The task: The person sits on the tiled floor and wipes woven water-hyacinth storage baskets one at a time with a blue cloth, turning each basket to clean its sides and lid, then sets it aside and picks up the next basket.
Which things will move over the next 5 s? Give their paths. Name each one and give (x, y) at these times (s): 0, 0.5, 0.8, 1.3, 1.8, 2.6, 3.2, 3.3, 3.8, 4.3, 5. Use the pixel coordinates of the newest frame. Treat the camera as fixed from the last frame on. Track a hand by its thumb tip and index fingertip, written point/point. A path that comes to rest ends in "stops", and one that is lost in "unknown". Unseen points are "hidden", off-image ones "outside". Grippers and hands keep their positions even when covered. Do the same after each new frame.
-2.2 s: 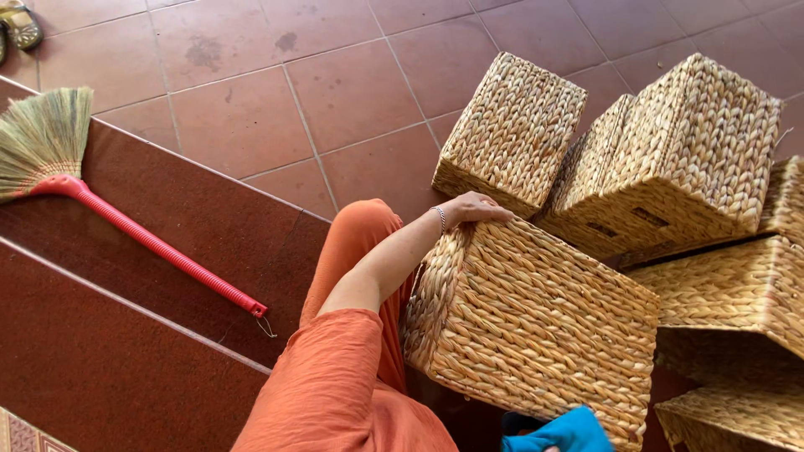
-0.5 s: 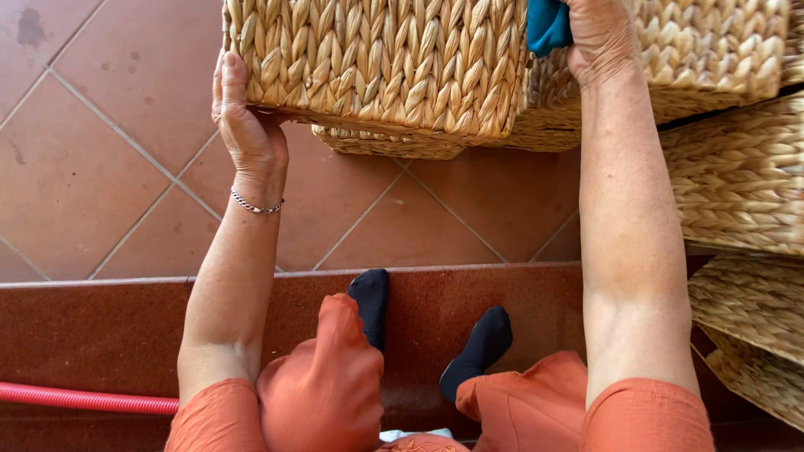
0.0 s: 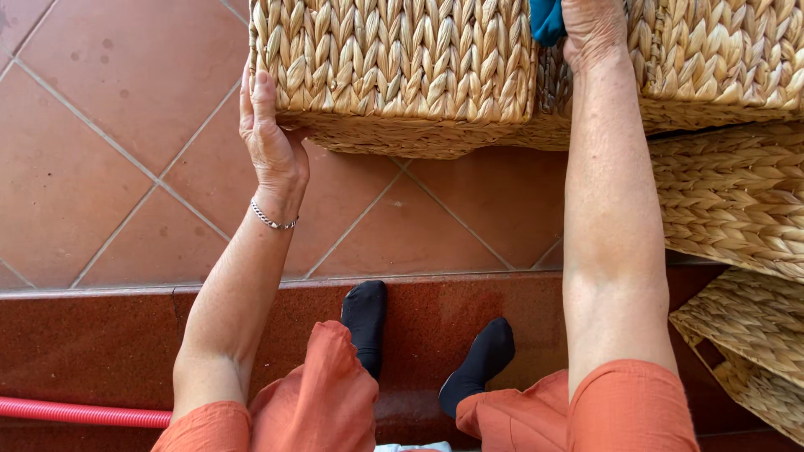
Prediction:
large woven water-hyacinth basket: (392, 65) (361, 67) (365, 46) stops
blue cloth: hidden (529, 65) (741, 274) outside outside (799, 350) (599, 388) (599, 398) outside outside outside
woven basket with handle slots: (731, 198) (731, 198) (731, 198) (731, 198) outside (797, 254) (614, 251) (620, 256) (610, 393) (563, 408) (595, 391)
left hand: (252, 64)/(252, 34) (244, 71)/(237, 50) (237, 148)/(223, 125) (460, 248)/(480, 232) (544, 201)/(539, 178) (579, 147)/(563, 138) (521, 217)/(514, 173) (519, 221)/(514, 175) (393, 412)/(397, 351) outside/(418, 419) (403, 397)/(447, 355)

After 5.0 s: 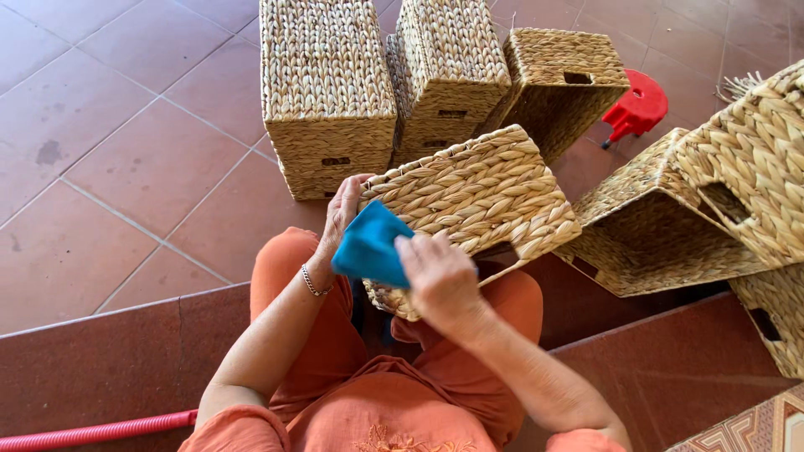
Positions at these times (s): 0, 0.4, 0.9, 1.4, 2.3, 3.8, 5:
blue cloth: (374, 245) (532, 142) (486, 135) (352, 236) (385, 196) (366, 235) (552, 146)
woven basket with handle slots: (467, 213) (445, 221) (452, 219) (464, 209) (463, 208) (464, 202) (456, 205)
left hand: (355, 179)/(375, 175) (369, 175)/(386, 171) (365, 174)/(384, 173) (357, 168)/(374, 162) (354, 174)/(366, 164) (361, 187)/(363, 165) (372, 174)/(367, 160)
right hand: (423, 268)/(410, 243) (521, 169)/(547, 166) (498, 166)/(515, 147) (402, 247)/(392, 224) (433, 216)/(427, 197) (422, 249)/(410, 226) (548, 156)/(560, 151)

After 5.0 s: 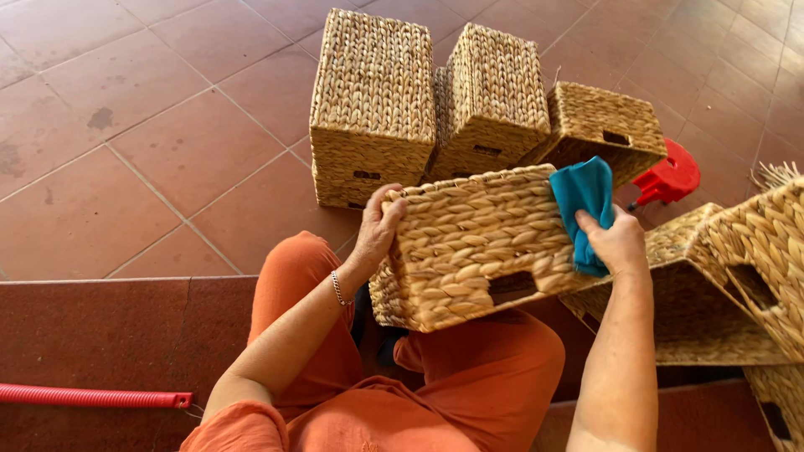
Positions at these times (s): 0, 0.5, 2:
blue cloth: (583, 207) (614, 298) (499, 296)
woven basket with handle slots: (477, 247) (488, 277) (381, 253)
left hand: (401, 203)/(398, 187) (422, 217)/(414, 182) (341, 221)/(329, 177)
right hand: (577, 216)/(589, 213) (603, 304)/(610, 296) (494, 290)/(507, 286)

